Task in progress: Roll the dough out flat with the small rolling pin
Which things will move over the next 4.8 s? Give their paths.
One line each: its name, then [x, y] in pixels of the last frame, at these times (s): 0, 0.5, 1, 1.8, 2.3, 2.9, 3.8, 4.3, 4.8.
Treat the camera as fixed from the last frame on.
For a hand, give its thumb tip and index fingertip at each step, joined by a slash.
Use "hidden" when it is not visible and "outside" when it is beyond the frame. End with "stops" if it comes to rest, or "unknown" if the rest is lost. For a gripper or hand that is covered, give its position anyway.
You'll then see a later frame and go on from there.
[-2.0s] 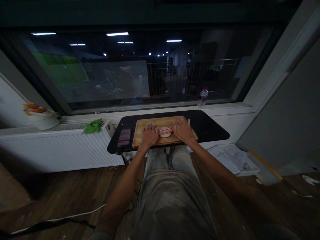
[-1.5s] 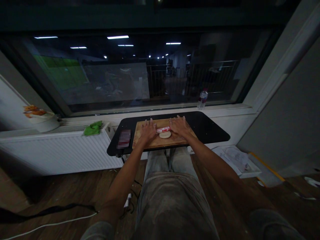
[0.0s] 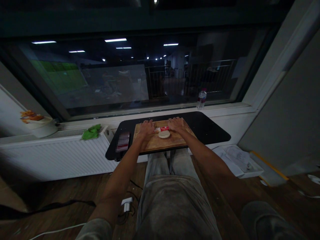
small wooden rolling pin with red and white label: [162, 129] [162, 130] [164, 132] [166, 117] [163, 124] [165, 132] [165, 132] [166, 131] [166, 135]
right hand: [168, 121]/[169, 122] [170, 124]/[171, 126] [171, 127]/[172, 127] [177, 122]/[176, 120] [173, 127]/[173, 125] [172, 128]/[173, 129] unknown

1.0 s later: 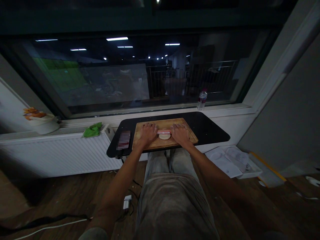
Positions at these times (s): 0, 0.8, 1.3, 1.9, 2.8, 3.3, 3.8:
small wooden rolling pin with red and white label: [164, 132] [167, 117] [163, 123] [165, 131] [165, 131] [166, 131] [166, 134]
left hand: [157, 131]/[156, 127] [170, 137]/[164, 130] [167, 138]/[166, 128] [157, 131]/[157, 128] [158, 131]/[159, 124] [158, 131]/[158, 128] [158, 131]/[157, 132]
right hand: [171, 127]/[172, 126] [177, 122]/[176, 120] [173, 126]/[173, 124] [172, 128]/[173, 129] unknown

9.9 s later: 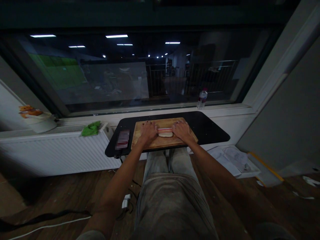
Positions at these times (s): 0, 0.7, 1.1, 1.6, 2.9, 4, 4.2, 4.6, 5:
left hand: [157, 128]/[155, 125] [156, 128]/[156, 129] [156, 131]/[155, 132] [157, 133]/[154, 129] [157, 130]/[157, 130] [159, 129]/[156, 127] [160, 132]/[157, 130] [160, 136]/[158, 131] [162, 139]/[159, 132]
right hand: [174, 125]/[175, 126] [174, 127]/[176, 130] [175, 128]/[177, 132] [175, 130]/[177, 133] [175, 132]/[177, 133] [174, 124]/[175, 128] [172, 123]/[173, 125] [170, 122]/[170, 124] [169, 122]/[167, 124]

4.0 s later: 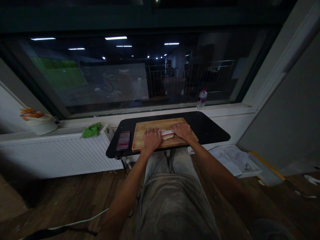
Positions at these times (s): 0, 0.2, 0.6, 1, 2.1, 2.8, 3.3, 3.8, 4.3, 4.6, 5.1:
small wooden rolling pin with red and white label: [167, 133] [168, 133] [168, 134] [168, 133] [167, 134] [168, 136] [168, 138] [167, 136] [170, 122] [168, 124] [165, 128]
left hand: [159, 130]/[156, 128] [161, 133]/[157, 130] [160, 137]/[158, 132] [162, 139]/[159, 133] [158, 128]/[154, 125] [158, 128]/[157, 127] [158, 132]/[157, 131] [152, 131]/[151, 126] [168, 138]/[167, 130] [167, 136]/[161, 135] [156, 124]/[157, 122]
right hand: [174, 125]/[176, 128] [172, 123]/[173, 126] [171, 123]/[171, 124] [169, 123]/[167, 125] [176, 127]/[178, 130] [176, 133]/[178, 134] [175, 132]/[177, 133] [176, 136]/[173, 130] [179, 128]/[177, 123] [176, 129]/[174, 125] [171, 127]/[169, 125]

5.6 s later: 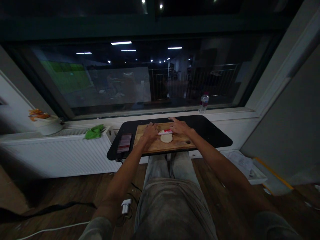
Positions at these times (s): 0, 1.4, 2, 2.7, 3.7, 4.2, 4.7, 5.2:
small wooden rolling pin with red and white label: [165, 132] [166, 137] [166, 139] [167, 140] [166, 133] [167, 132] [167, 132] [167, 135]
right hand: [170, 127]/[169, 129] [173, 132]/[175, 132] [174, 136]/[175, 132] [174, 136]/[175, 131] [172, 126]/[172, 128] [170, 125]/[170, 126] [171, 126]/[171, 127] [175, 129]/[176, 132]

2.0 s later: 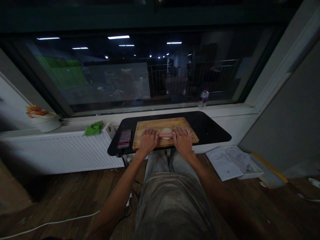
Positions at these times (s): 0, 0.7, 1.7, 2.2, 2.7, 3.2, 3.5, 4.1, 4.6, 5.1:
small wooden rolling pin with red and white label: [166, 135] [167, 136] [166, 129] [166, 128] [166, 129] [167, 131] [168, 133] [167, 134] [167, 131] [167, 129]
right hand: [174, 132]/[174, 128] [174, 132]/[175, 127] [171, 122]/[172, 124] [170, 121]/[169, 122] [171, 123]/[171, 124] [175, 125]/[176, 128] [175, 128]/[176, 128] [175, 133]/[175, 129] [175, 125]/[175, 126] [173, 122]/[174, 125]

